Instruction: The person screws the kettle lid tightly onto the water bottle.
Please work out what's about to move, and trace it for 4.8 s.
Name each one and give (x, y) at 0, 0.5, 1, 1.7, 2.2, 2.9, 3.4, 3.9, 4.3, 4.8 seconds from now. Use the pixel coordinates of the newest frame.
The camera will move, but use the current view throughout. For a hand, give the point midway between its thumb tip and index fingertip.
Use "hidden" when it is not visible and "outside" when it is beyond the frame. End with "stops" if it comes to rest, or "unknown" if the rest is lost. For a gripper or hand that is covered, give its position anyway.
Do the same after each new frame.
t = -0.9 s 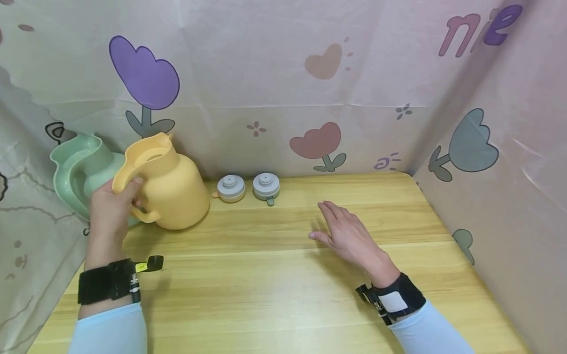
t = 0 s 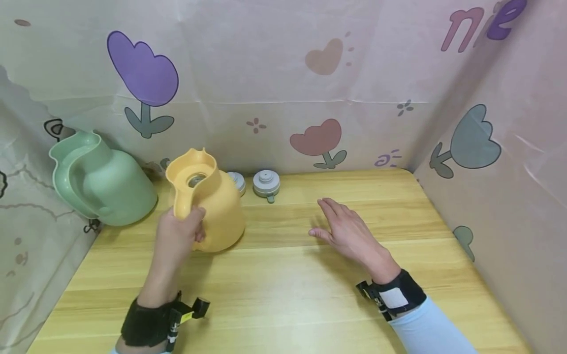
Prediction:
yellow thermos kettle: (209, 203) (258, 205) (282, 200) (293, 197) (298, 195) stops
yellow and white kettle lid: (237, 183) (237, 183) (237, 183) (237, 183) (237, 183) (237, 183) (237, 183) (232, 185) (232, 190) (233, 206)
left hand: (202, 217) (266, 223) (302, 216) (317, 207) (323, 203) (251, 206) (228, 192) (235, 183) (234, 188) (235, 203)
right hand: (320, 217) (323, 215) (324, 213) (324, 212) (328, 208) (328, 212) stops

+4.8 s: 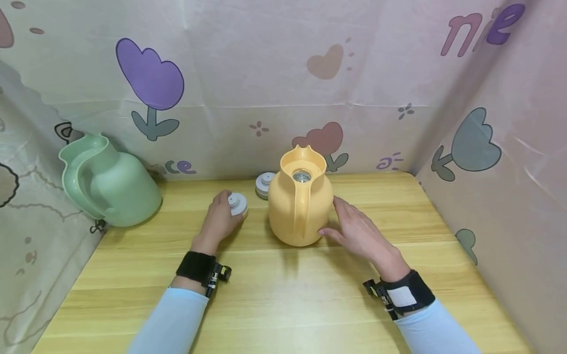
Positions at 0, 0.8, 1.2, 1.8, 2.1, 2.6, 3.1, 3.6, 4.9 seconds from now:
yellow and white kettle lid: (237, 206) (240, 226) (241, 235) (247, 241) (250, 239) (265, 232) (290, 243) (307, 232) (295, 161)
left hand: (238, 204) (240, 228) (242, 235) (251, 242) (255, 240) (262, 238) (291, 245) (287, 219) (302, 239)

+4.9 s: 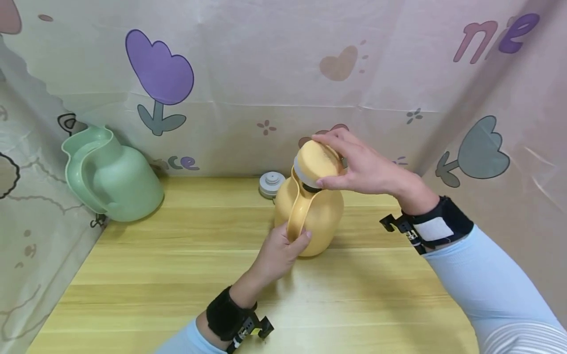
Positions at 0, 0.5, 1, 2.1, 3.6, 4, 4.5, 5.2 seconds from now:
right hand: (320, 160) (315, 168) (314, 170) (312, 171) stops

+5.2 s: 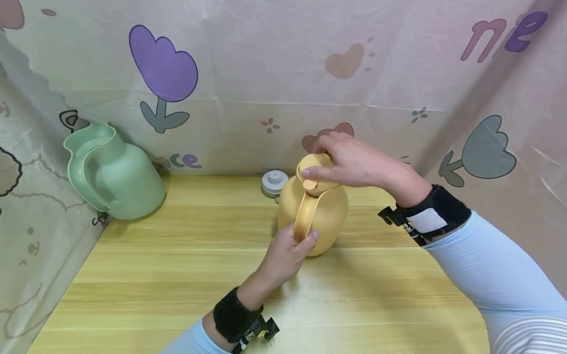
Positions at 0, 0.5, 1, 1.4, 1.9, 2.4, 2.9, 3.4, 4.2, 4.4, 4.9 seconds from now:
right hand: (316, 167) (323, 166) (323, 166) (318, 169) (317, 167) (317, 168) (319, 168) (321, 169) (325, 169) (326, 171) (331, 170)

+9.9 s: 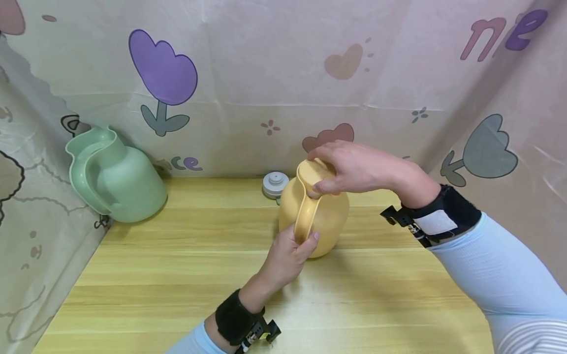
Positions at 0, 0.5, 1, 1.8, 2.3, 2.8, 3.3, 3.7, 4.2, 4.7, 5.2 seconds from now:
yellow thermos kettle: (315, 212) (314, 212) (314, 212) (315, 211) (315, 211) (315, 211) (317, 206) (321, 203) (322, 202) (329, 202) (344, 199)
yellow and white kettle lid: (319, 175) (318, 175) (319, 175) (320, 174) (321, 174) (320, 173) (322, 169) (328, 167) (329, 167) (337, 166) (356, 161)
left hand: (320, 242) (320, 242) (320, 242) (320, 240) (321, 240) (322, 240) (326, 233) (337, 244) (324, 264) (329, 291) (328, 296)
right hand: (315, 177) (317, 175) (324, 175) (325, 175) (321, 177) (321, 177) (335, 172) (355, 183) (331, 216) (355, 208) (376, 200)

